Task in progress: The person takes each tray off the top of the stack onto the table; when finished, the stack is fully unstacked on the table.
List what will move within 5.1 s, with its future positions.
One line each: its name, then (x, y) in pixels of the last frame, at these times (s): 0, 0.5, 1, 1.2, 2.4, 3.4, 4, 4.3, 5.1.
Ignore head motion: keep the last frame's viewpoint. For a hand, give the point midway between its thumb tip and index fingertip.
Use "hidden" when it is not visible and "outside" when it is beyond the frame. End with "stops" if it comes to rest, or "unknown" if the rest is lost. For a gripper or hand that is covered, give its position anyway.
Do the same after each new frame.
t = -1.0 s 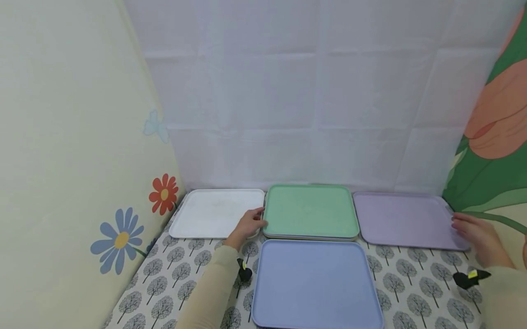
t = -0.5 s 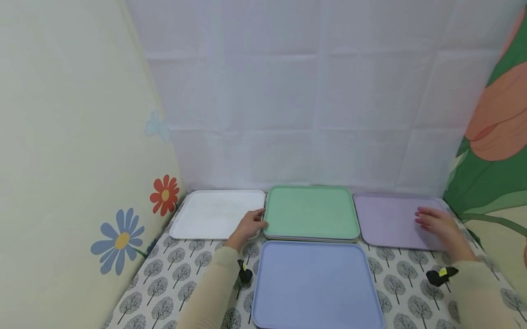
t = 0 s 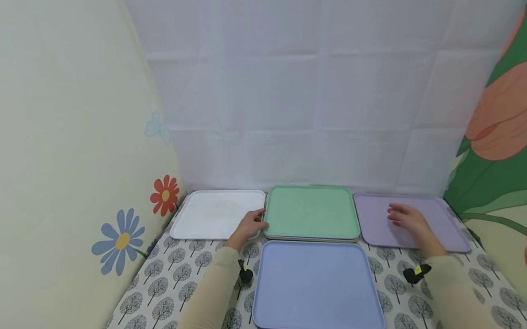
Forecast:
green tray: (312, 212) (312, 212) (312, 212) (312, 212) (311, 211) (310, 209) (305, 202) (296, 204) (268, 213)
left hand: (250, 214) (250, 215) (250, 215) (250, 215) (249, 215) (249, 207) (244, 202) (233, 204) (203, 215)
right hand: (371, 208) (354, 209) (347, 211) (344, 212) (337, 215) stops

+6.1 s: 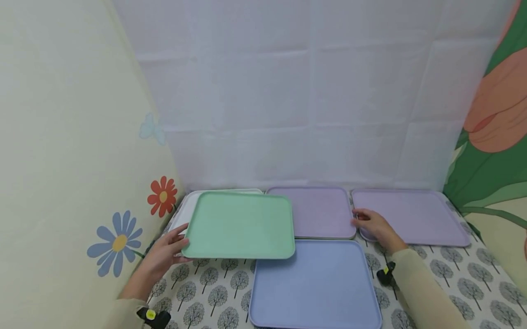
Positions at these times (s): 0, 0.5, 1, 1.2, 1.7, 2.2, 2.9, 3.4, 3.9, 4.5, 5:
green tray: (240, 225) (232, 232) (221, 237) (218, 239) (207, 246) (197, 254) (191, 264) (190, 271) (190, 275) (192, 278) (192, 279)
left hand: (174, 228) (163, 234) (151, 240) (147, 242) (134, 250) (123, 257) (116, 266) (114, 272) (119, 276) (118, 286) unknown

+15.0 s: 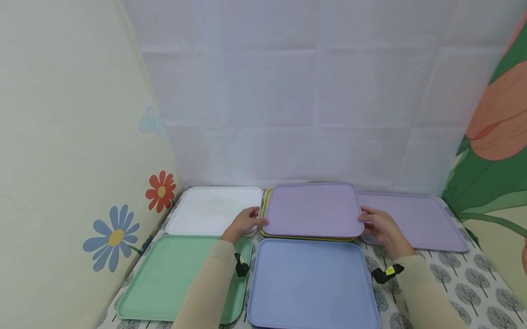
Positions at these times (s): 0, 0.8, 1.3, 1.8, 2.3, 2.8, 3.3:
purple tray: (314, 210) (323, 212) (330, 215) (338, 218) (348, 222) (361, 229) hidden
right hand: (340, 211) (350, 213) (359, 216) (367, 220) (381, 225) (395, 232) unknown

